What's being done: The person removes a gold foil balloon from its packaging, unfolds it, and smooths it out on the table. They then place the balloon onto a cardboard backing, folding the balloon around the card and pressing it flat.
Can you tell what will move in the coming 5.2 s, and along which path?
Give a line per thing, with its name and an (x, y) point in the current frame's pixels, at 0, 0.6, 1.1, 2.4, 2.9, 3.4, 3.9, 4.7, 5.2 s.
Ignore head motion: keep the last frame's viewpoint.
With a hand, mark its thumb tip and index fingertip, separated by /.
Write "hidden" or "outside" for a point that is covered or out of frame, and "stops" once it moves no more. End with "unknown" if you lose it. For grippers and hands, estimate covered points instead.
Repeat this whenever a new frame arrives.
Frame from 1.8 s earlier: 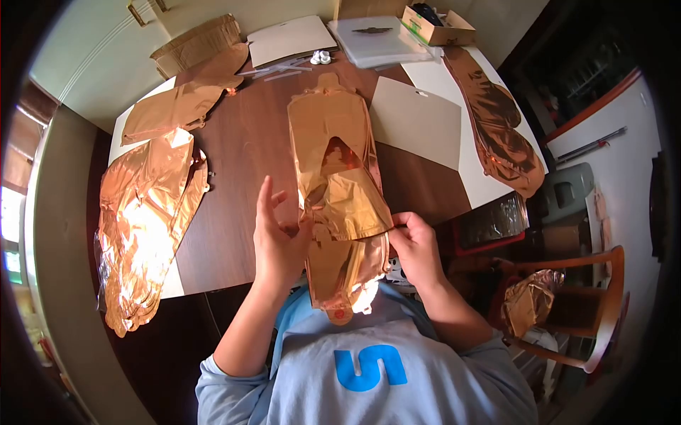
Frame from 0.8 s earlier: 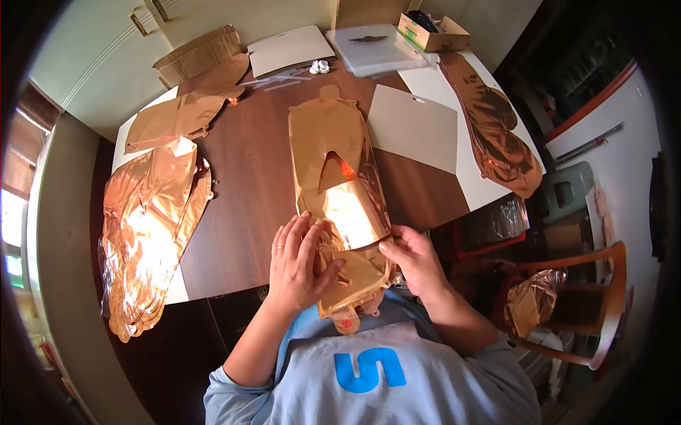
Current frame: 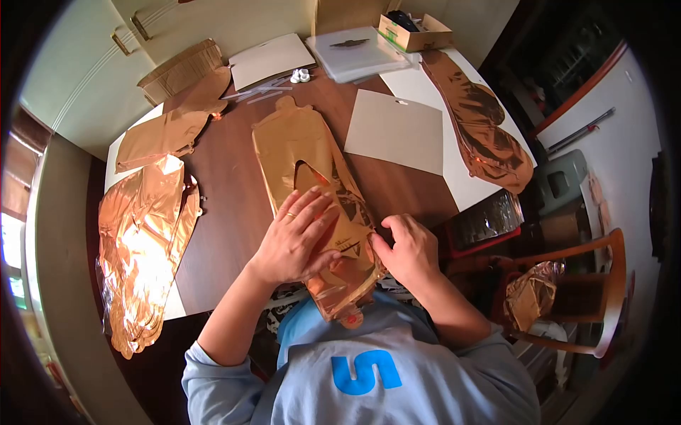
gold foil balloon: (317, 200) (329, 193) (335, 193) (311, 200) (295, 209) (300, 197) (301, 197) (310, 198) (309, 200)
left hand: (340, 255)/(336, 205) (362, 258)/(368, 206) (364, 253)/(377, 211) (361, 213)/(362, 209) (352, 211)/(369, 196) (315, 231)/(297, 186) (295, 242)/(257, 203) (309, 245)/(295, 215) (308, 244)/(297, 214)
right hand: (376, 232)/(388, 227) (385, 225)/(393, 228) (380, 261)/(386, 266) (380, 254)/(385, 251) (352, 226)/(365, 221) (355, 212)/(363, 216) (350, 212)/(359, 225) (360, 204)/(367, 219) (366, 212)/(381, 212)

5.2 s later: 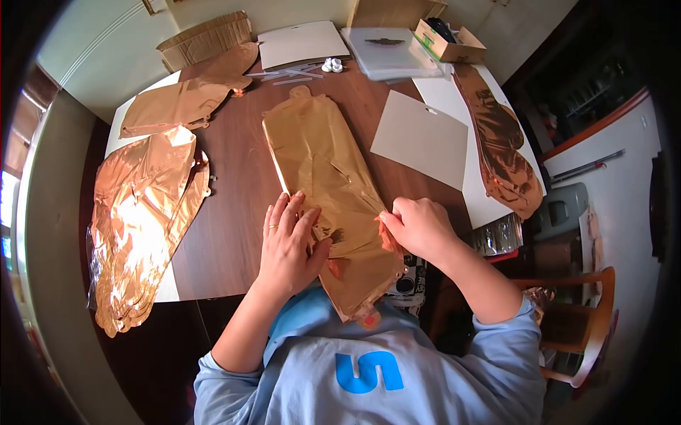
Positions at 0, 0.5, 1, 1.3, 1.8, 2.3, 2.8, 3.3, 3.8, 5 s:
left hand: (323, 242)/(317, 210) (323, 241)/(318, 208) (337, 225)/(337, 196) (360, 166)/(365, 143) (364, 196)/(370, 163) (364, 208)/(371, 174) (364, 223)/(373, 186) (353, 238)/(365, 198) (324, 266)/(322, 218) (317, 232)/(318, 198)
right hand: (386, 217)/(401, 219) (373, 244)/(372, 201) (374, 252)/(376, 204) (375, 252)/(376, 205) (374, 251)/(378, 204) (386, 276)/(385, 281) (385, 264)/(384, 278) (386, 262)/(387, 277) (393, 261)/(392, 278) (410, 238)/(420, 243)

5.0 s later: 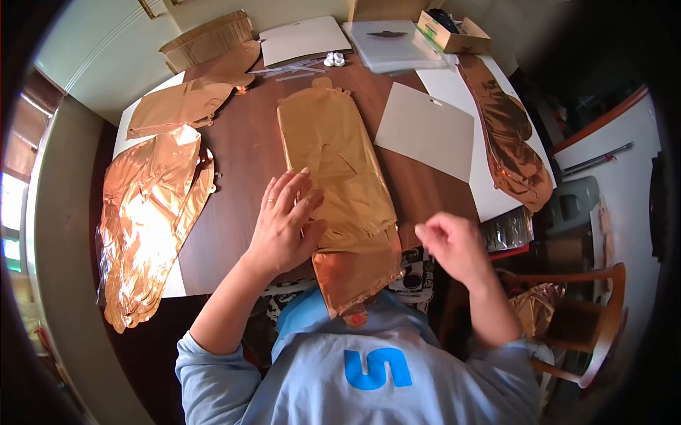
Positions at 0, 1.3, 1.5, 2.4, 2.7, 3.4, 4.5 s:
gold foil balloon: (340, 189) (365, 205) (364, 206) (356, 217) (346, 220) (329, 197) (318, 198)
left hand: (320, 226)/(320, 191) (355, 259)/(353, 214) (356, 261)/(354, 217) (324, 261)/(288, 215) (321, 254)/(289, 215) (295, 215)/(276, 185) (284, 221)/(281, 200)
right hand: (414, 231)/(425, 237) (410, 248)/(405, 264) (406, 245)/(405, 267) (397, 251)/(389, 262) (392, 252)/(385, 259) (376, 217)/(369, 230) (370, 222)/(386, 232)

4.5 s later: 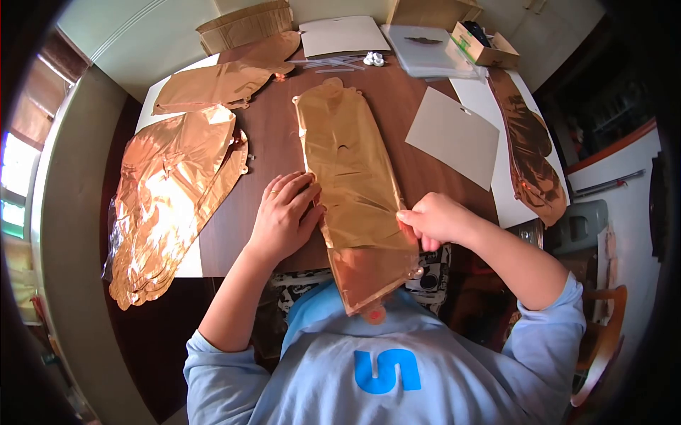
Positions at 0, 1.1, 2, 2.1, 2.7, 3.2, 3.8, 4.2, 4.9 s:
gold foil balloon: (354, 189) (353, 185) (353, 179) (354, 178) (355, 172) (356, 182) (360, 205) (354, 197) (348, 197)
left hand: (318, 209)/(318, 188) (322, 210)/(318, 180) (315, 189)/(311, 162) (311, 167)/(306, 142) (373, 165)/(378, 125) (355, 190)/(358, 147) (355, 191)/(358, 148) (356, 210)/(359, 164) (348, 212)/(347, 166)
right hand: (402, 218)/(414, 229) (334, 270)/(323, 223) (331, 276)/(316, 233) (331, 277)/(316, 233) (331, 276)/(318, 234) (425, 249)/(428, 244) (380, 283)/(377, 292) (379, 274)/(380, 288) (378, 274)/(372, 280)

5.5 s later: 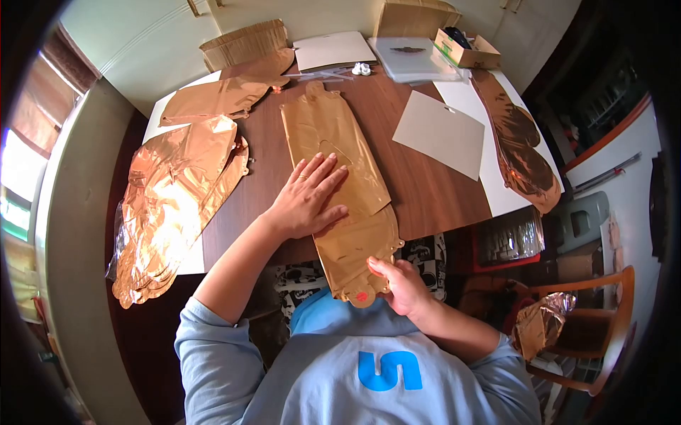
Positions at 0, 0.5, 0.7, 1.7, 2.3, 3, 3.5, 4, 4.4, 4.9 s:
gold foil balloon: (339, 191) (348, 204) (352, 209) (356, 223) (353, 220) (352, 212) (366, 214) (368, 212) (365, 208) (360, 205)
left hand: (345, 212)/(341, 168) (297, 239)/(300, 230) (315, 265)/(342, 267) (346, 262)/(354, 262) (348, 260)/(356, 260) (347, 261)/(356, 263) (348, 266)/(355, 271) (335, 260)/(342, 267) (328, 259)/(338, 267) (331, 265)/(338, 266)
right hand: (370, 258)/(363, 259) (388, 276)/(387, 285) (395, 281)/(394, 291) (394, 298)/(390, 308) (384, 312)/(373, 313) (391, 291)/(378, 291) (406, 247)/(403, 258) (411, 240)/(405, 250) (406, 241)/(400, 249) (398, 244)/(396, 219)

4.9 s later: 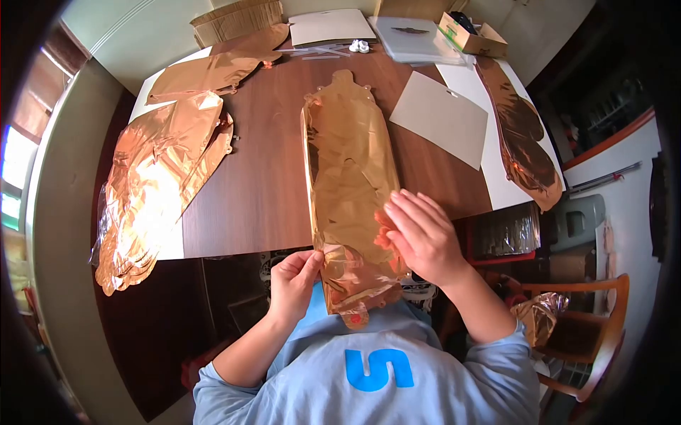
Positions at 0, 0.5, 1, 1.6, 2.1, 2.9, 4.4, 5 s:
left hand: (317, 254)/(325, 255) (313, 265)/(310, 259) (324, 251)/(328, 226) (319, 250)/(312, 229) (330, 254)/(329, 251) (315, 258)/(318, 255) (316, 246)/(321, 252) (315, 253)/(313, 255)
right hand: (391, 234)/(390, 207) (387, 237)/(379, 209) (388, 234)/(383, 208) (388, 234)/(382, 210) (391, 236)/(388, 210) (402, 235)/(397, 250) (409, 234)/(420, 232) (389, 236)/(381, 223)

